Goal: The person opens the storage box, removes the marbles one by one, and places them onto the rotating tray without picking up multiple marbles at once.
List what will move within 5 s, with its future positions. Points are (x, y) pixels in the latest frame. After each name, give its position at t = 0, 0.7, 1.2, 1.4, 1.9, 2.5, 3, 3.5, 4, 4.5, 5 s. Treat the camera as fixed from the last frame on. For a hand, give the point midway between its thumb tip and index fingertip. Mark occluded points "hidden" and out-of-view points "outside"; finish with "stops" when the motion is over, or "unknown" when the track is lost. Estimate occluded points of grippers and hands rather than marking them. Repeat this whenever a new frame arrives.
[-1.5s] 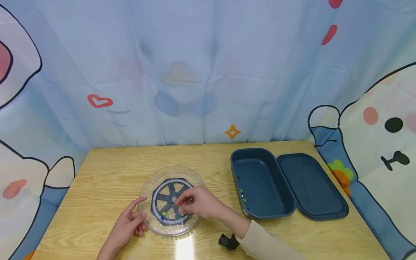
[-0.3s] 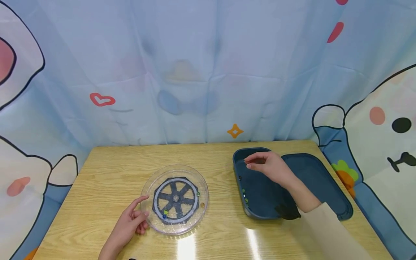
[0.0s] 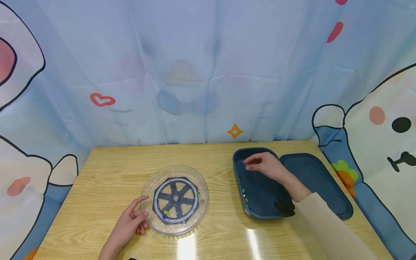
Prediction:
amber glass marble: (240, 178) (240, 178) (241, 178) (241, 178) (244, 173) (236, 166) (209, 181) (200, 192) stops
right hand: (256, 164) (250, 175) (250, 178) (250, 177) (253, 171) (246, 165) (220, 181) (210, 191) (210, 190) (214, 184) (234, 171)

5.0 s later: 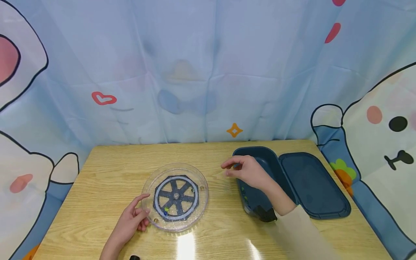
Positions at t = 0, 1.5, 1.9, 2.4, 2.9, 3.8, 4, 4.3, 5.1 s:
green and white glass marble: (243, 189) (243, 189) (245, 188) (249, 185) (250, 176) (209, 189) (199, 197) (188, 200) (176, 190)
right hand: (234, 169) (254, 187) (254, 187) (257, 183) (258, 174) (220, 189) (211, 197) (199, 200) (188, 189)

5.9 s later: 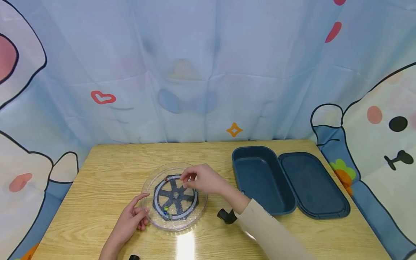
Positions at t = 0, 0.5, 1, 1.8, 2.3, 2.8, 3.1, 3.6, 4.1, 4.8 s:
blue and white glass marble: (243, 193) (243, 193) (243, 193) (243, 193) (245, 193) (245, 191) (246, 188) (246, 181) (243, 178) (220, 183)
right hand: (194, 182) (222, 165) (253, 164) (256, 187) (255, 190) (255, 189) (255, 186) (255, 179) (252, 177) (231, 182)

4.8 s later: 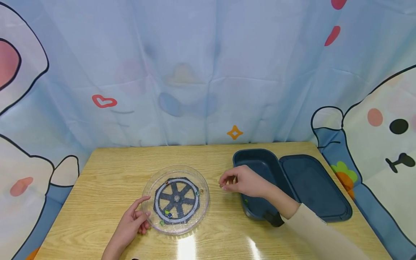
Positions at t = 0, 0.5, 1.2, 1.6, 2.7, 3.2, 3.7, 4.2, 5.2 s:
blue and white glass marble: (221, 186) (205, 182) (185, 192) (184, 196) (154, 216) stops
right hand: (232, 185) (215, 181) (197, 190) (196, 194) (214, 178) (241, 172) (255, 183) (258, 198) (257, 197)

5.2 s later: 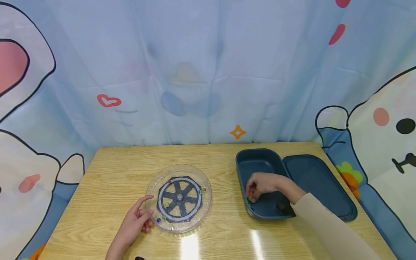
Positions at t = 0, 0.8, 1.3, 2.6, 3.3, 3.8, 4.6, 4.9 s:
yellow-green glass marble: (250, 199) (251, 183) (241, 180) (197, 184) (180, 224) stops
right hand: (260, 197) (261, 182) (251, 178) (209, 184) (211, 184) (216, 181) (254, 170) (259, 180)

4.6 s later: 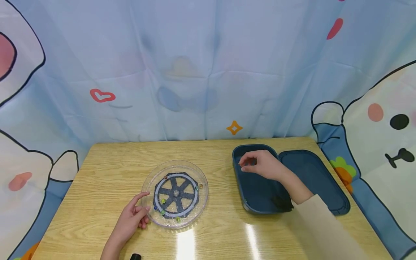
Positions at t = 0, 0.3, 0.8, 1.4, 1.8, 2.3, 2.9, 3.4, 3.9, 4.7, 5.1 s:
yellow-green glass marble: hidden hidden hidden hidden (242, 194) (242, 190) (244, 182) (239, 182) (219, 185) (191, 197) (191, 198)
right hand: (251, 167) (255, 176) (258, 196) (255, 196) (254, 191) (252, 189) (254, 182) (249, 181) (230, 183) (202, 196) (203, 196)

